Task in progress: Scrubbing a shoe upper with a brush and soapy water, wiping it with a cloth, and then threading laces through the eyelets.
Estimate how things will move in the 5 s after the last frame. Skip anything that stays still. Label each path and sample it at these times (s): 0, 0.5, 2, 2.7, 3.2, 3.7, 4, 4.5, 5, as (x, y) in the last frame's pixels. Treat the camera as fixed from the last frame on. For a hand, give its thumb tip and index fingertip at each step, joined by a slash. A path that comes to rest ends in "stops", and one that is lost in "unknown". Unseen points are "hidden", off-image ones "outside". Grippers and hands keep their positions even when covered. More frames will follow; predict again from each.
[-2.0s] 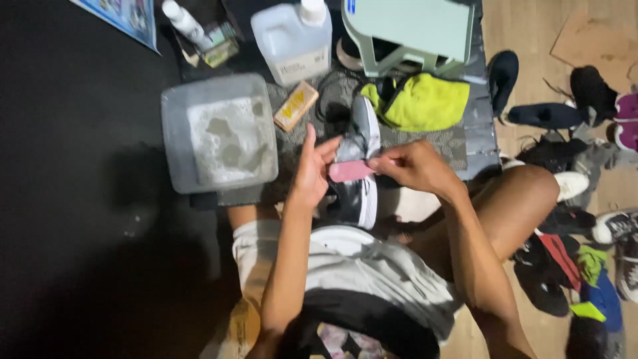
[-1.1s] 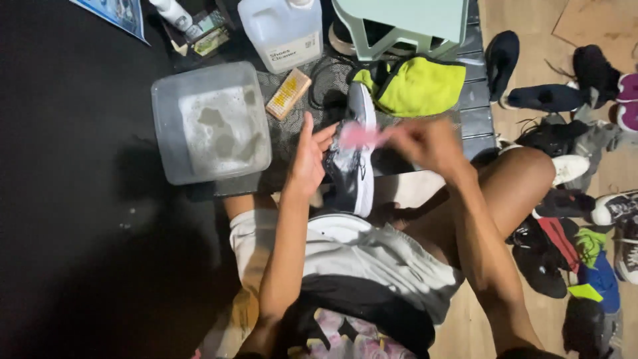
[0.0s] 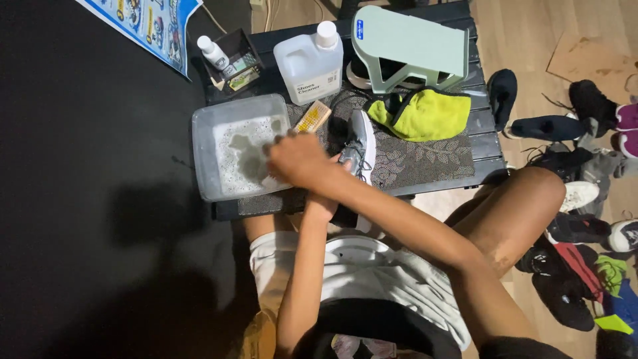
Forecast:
grey and black sneaker: (356, 165) (365, 169) (366, 145) (373, 156) (380, 169) (362, 185) (363, 168) (352, 161) (356, 153)
pink scrub brush: (316, 135) (277, 153) stops
yellow-green cloth with black trim: (424, 115) (420, 115) (480, 148) (425, 199) (452, 117) (442, 123) stops
black shoelace: (342, 105) (342, 105) (342, 105) (342, 105) (342, 105) (342, 105) (342, 105) (342, 105) (381, 101)
left hand: (344, 152)/(347, 144) (347, 149)/(354, 145) (377, 141)/(364, 120) (377, 151)/(368, 134) (364, 172)/(380, 177) (349, 193)/(325, 169) (345, 171)/(335, 139) (341, 158)/(325, 133) (346, 149)/(324, 127)
right hand: (281, 167)/(283, 163) (418, 113)/(426, 113) (494, 159)/(496, 145) (429, 189)/(426, 191) (439, 148)/(459, 130) (363, 194)/(387, 155) (393, 175)/(389, 148) (375, 129)/(379, 129) (385, 102)/(387, 104)

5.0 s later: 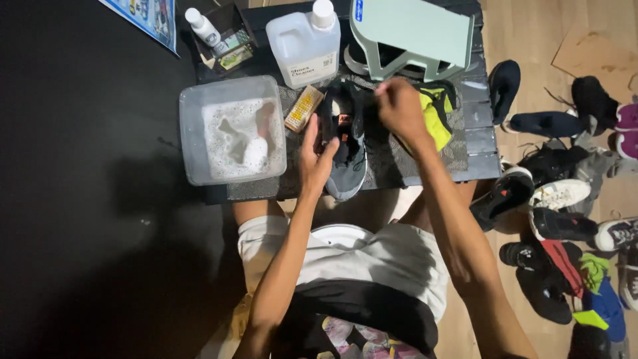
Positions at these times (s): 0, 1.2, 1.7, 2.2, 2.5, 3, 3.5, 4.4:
grey and black sneaker: (345, 142) (362, 142) stops
black shoelace: (371, 90) (295, 151) (383, 159) (373, 184) (407, 172) (408, 166) (402, 191) (376, 198)
left hand: (334, 138)/(313, 113) (15, 289)/(17, 271) (214, 177)/(214, 160) (332, 196)/(331, 208) (292, 203)/(296, 222) (278, 216)/(282, 230) (386, 228)/(384, 195) (369, 184)/(365, 174)
right hand: (377, 90)/(380, 92) (414, 90)/(414, 92) (485, 52)/(465, 43) (419, 177)/(415, 164) (470, 171)/(471, 158) (515, 112)/(506, 125) (431, 198)/(417, 190) (355, 206)/(355, 148)

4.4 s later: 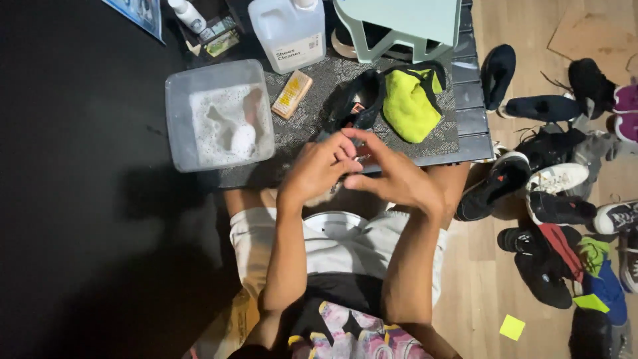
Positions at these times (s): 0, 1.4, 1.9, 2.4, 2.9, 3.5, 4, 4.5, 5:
black shoelace: (351, 163) (351, 156) (356, 158) (354, 160) (349, 159) (345, 157) (349, 156) (345, 152) (343, 151)
left hand: (357, 163)/(353, 154) (336, 152)/(338, 150) (335, 152)/(338, 151) (335, 153)/(339, 149) (335, 155)/(339, 151) (331, 154)/(336, 149) (333, 154)/(338, 150) (334, 154)/(341, 151) (333, 147)/(338, 144)
right hand: (342, 186)/(342, 127) (354, 156)/(355, 152) (351, 153)/(353, 152) (347, 156)/(349, 155) (341, 159)/(348, 158) (341, 154)/(344, 155) (344, 153)/(346, 154) (344, 151)/(346, 151) (342, 151)/(346, 148)

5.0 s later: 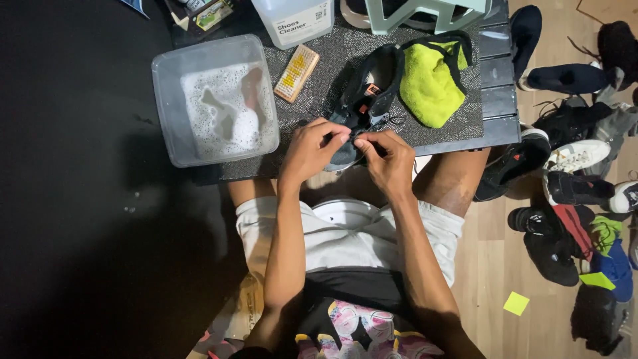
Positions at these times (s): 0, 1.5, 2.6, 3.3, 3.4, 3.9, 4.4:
black shoelace: (355, 140) (354, 139) (355, 140) (356, 139) (353, 139) (348, 140) (313, 142)
left hand: (344, 135)/(349, 131) (347, 143)/(349, 135) (344, 138)/(347, 134) (337, 135)/(358, 134) (339, 133)/(355, 133) (341, 127)/(341, 132) (256, 142)/(229, 135)
right hand: (354, 139)/(358, 137) (356, 139)/(359, 137) (356, 137)/(358, 137) (352, 140)/(359, 137) (351, 142)/(357, 138) (339, 152)/(351, 132) (364, 146)/(373, 136)

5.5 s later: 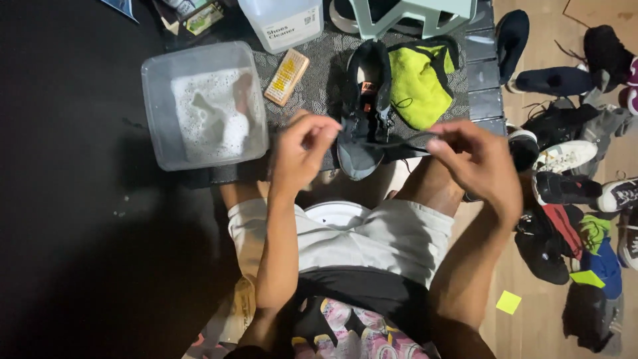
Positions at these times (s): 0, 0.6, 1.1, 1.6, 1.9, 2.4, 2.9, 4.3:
black shoelace: (394, 144) (359, 150) (367, 142) (367, 139) (362, 139) (358, 137) (361, 137) (353, 140)
left hand: (332, 129)/(339, 132) (351, 146)/(351, 145) (347, 140)/(344, 125) (359, 137)/(343, 130) (345, 132)/(344, 134) (339, 138)/(344, 133) (357, 134)/(342, 134) (347, 140)/(352, 134)
right hand: (430, 144)/(431, 132) (359, 161)/(363, 151) (368, 144)/(371, 140) (368, 143)/(370, 137) (366, 143)/(367, 135) (362, 138)/(363, 135) (359, 141)/(360, 138) (354, 140)/(355, 135)

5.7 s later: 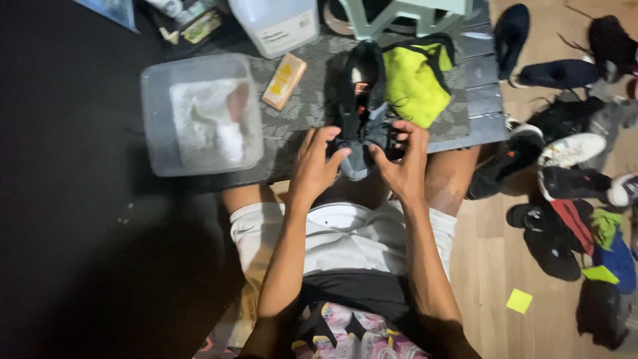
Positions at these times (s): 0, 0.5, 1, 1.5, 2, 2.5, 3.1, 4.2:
black shoelace: (349, 144) (328, 146) (288, 156) (370, 148) (401, 176) (323, 151) (309, 156) (373, 141)
left hand: (349, 151)/(338, 130) (308, 153)/(308, 153) (122, 220)/(132, 191) (48, 228)/(76, 235) (326, 209)/(276, 145) (288, 137)/(270, 100) (283, 174)/(261, 158) (282, 166)/(285, 162)
right hand: (373, 147)/(398, 125) (367, 150)/(382, 132) (394, 149)/(398, 133) (610, 193)/(605, 193) (489, 175)/(453, 161) (382, 162)/(374, 146) (356, 203)/(353, 199) (440, 159)/(468, 152)

